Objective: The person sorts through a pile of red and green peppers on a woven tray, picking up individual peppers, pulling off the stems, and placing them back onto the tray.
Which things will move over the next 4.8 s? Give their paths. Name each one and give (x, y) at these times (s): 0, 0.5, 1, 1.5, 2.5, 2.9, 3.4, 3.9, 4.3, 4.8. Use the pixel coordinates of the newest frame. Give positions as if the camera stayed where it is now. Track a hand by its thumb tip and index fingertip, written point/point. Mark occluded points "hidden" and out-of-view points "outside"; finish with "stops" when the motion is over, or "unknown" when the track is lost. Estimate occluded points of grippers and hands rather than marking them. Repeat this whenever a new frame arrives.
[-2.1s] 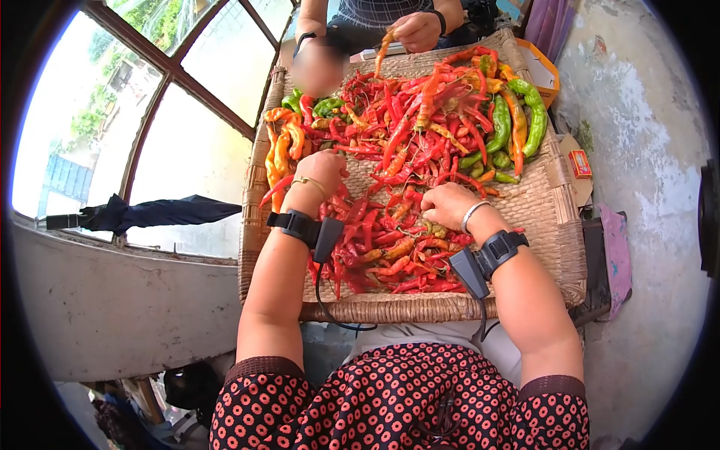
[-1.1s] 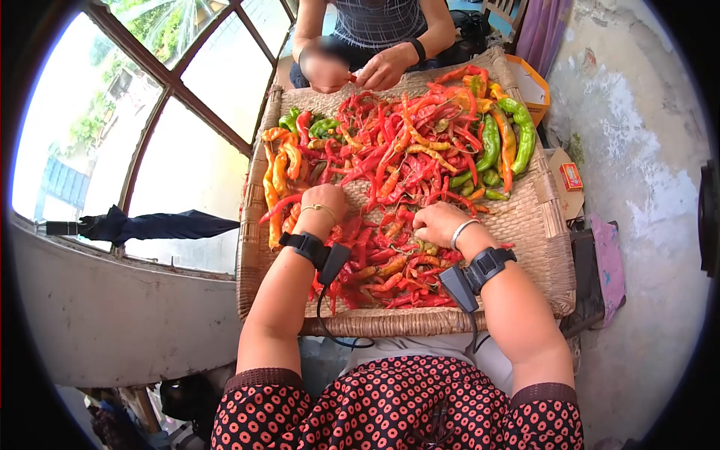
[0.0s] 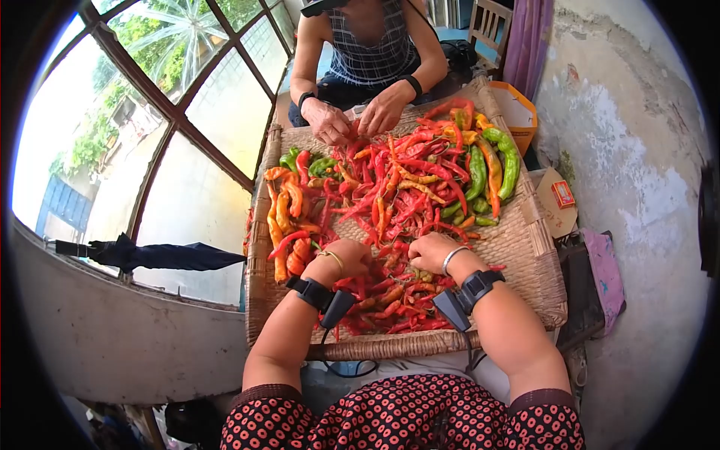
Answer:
small yellow-green pepper: (424, 276) (424, 276) (424, 276) (419, 272) (409, 264) (392, 233) hidden hidden hidden hidden
left hand: (367, 272)/(363, 262) (372, 221)/(372, 210) (379, 283)/(380, 272) (373, 277)/(376, 271) (404, 266)/(403, 253) (399, 250)/(394, 259) (373, 226)/(369, 215) (380, 225)/(375, 217) (371, 220)/(369, 201) (383, 257)/(376, 249)
right hand: (414, 264)/(413, 258) (415, 264)/(414, 258) (414, 264)/(413, 258) (422, 282)/(421, 276) (408, 263)/(408, 263) (402, 222)/(400, 226) (407, 266)/(407, 258) (406, 275)/(404, 261) (404, 257)/(399, 240) (422, 260)/(421, 251)

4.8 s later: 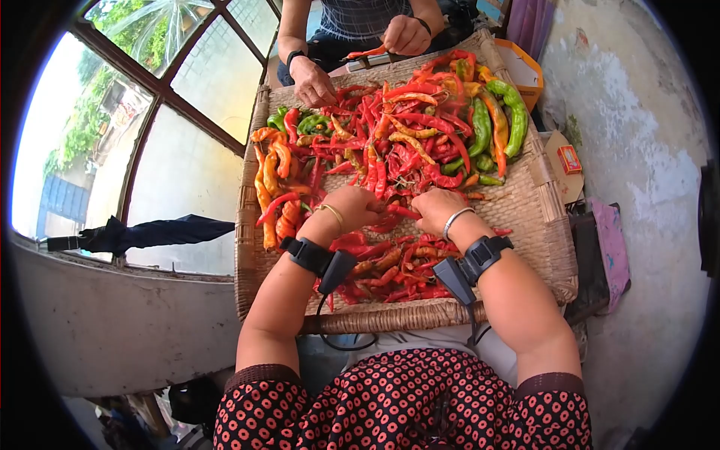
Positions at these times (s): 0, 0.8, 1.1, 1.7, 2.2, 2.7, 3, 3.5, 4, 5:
long red pepper: (402, 210) (397, 179) (380, 155) hidden hidden hidden hidden hidden hidden hidden
tapered orange pepper: hidden hidden hidden (355, 148) (373, 194) (373, 194) hidden hidden hidden hidden
broad red pepper: hidden hidden hidden hidden hidden (362, 168) (367, 185) (367, 185) (367, 185) hidden
small red-orange pepper: hidden hidden hidden hidden hidden hidden hidden (393, 248) (388, 221) hidden
left hand: (379, 219)/(371, 210) (387, 208)/(383, 213) (375, 192)/(370, 185) (362, 166)/(366, 166) (382, 256)/(380, 246) (344, 194)/(340, 185) (375, 255)/(378, 237) (386, 255)/(382, 253) (366, 229)/(369, 221) (393, 234)/(394, 233)
right hand: (422, 222)/(420, 212) (400, 186)/(400, 191) (399, 205)/(398, 197) (404, 219)/(401, 210) (417, 250)/(415, 240) (432, 260)/(434, 254) (428, 256)/(433, 252) (408, 243)/(406, 244) (406, 236)/(399, 232) (411, 234)/(418, 239)

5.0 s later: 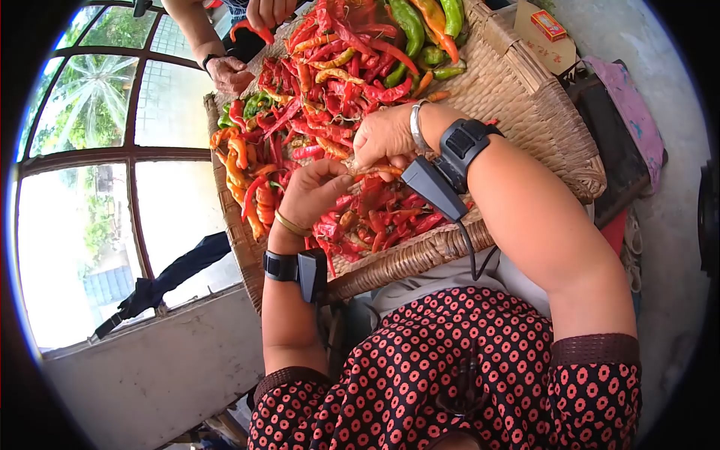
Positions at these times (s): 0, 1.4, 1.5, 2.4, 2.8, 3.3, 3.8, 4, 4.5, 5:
curved yellow-orange pepper: hidden hidden hidden hidden (350, 164) (351, 170) (340, 139) hidden hidden hidden
bent orange pepper: hidden hidden hidden hidden hidden hidden hidden hidden (346, 162) (330, 148)
left hand: (348, 178)/(350, 177) (351, 164)/(352, 166) (348, 165)/(349, 167) (369, 213)/(360, 202) (349, 177)/(350, 176) (349, 181)/(349, 171) (344, 177)/(339, 171) (357, 185)/(353, 173) (346, 195)/(342, 196) (325, 191)/(319, 177)
right hand: (362, 171)/(374, 173) (347, 157)/(357, 161) (337, 153)/(348, 159) (379, 177)/(379, 172) (361, 165)/(367, 171) (350, 166)/(355, 164) (326, 116)/(336, 123) (384, 185)/(386, 177) (368, 183)/(386, 179) (348, 163)/(353, 155)

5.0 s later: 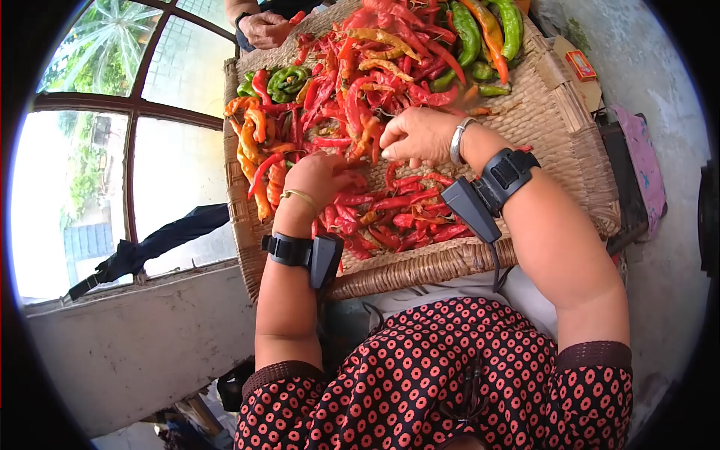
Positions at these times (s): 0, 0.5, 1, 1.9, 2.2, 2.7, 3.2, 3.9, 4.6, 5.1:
plump ridged orange pepper: (276, 184) (276, 184) (276, 184) (276, 184) (276, 184) (276, 184) hidden hidden hidden (307, 152)
hooked orange-red pepper: hidden hidden (395, 140) (376, 103) (373, 105) (378, 117) (384, 124) hidden hidden hidden
wide glossy red pepper: hidden hidden (349, 156) (358, 127) hidden hidden hidden hidden hidden hidden
left hand: (348, 182)/(343, 165) (358, 178)/(361, 166) (351, 142)/(354, 137) (337, 131)/(341, 113) (337, 166)/(337, 146) (338, 167)/(338, 158) (283, 148)/(275, 137) (298, 145)/(294, 131) (284, 183)/(275, 173) (292, 140)/(294, 125)
right hand: (386, 158)/(388, 151) (399, 174)/(395, 163) (387, 147)/(395, 151) (384, 98)/(383, 53) (384, 93)/(381, 64) (380, 123)/(374, 111) (385, 112)/(379, 98) (382, 128)/(382, 119) (396, 164)/(396, 155) (367, 167)/(359, 148)

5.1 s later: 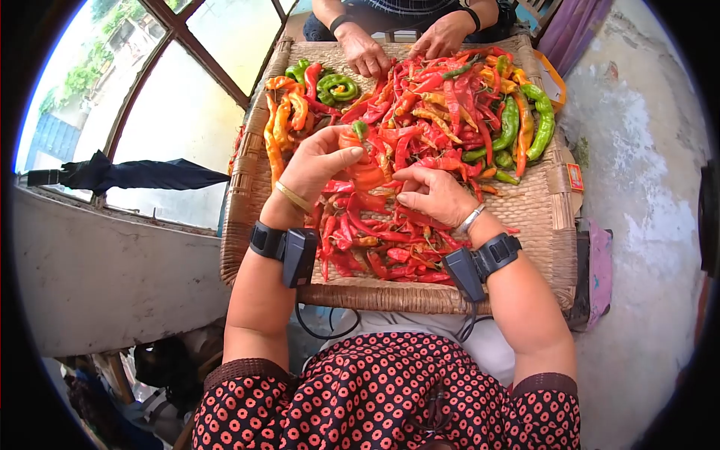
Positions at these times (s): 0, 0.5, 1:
plump ridged orange pepper: (362, 163) (420, 173) (505, 137)
left hand: (359, 147)/(359, 134) (399, 161)/(402, 150) (331, 170)/(320, 160)
right hand: (401, 199)/(396, 180) (411, 184)/(410, 158) (495, 145)/(511, 140)

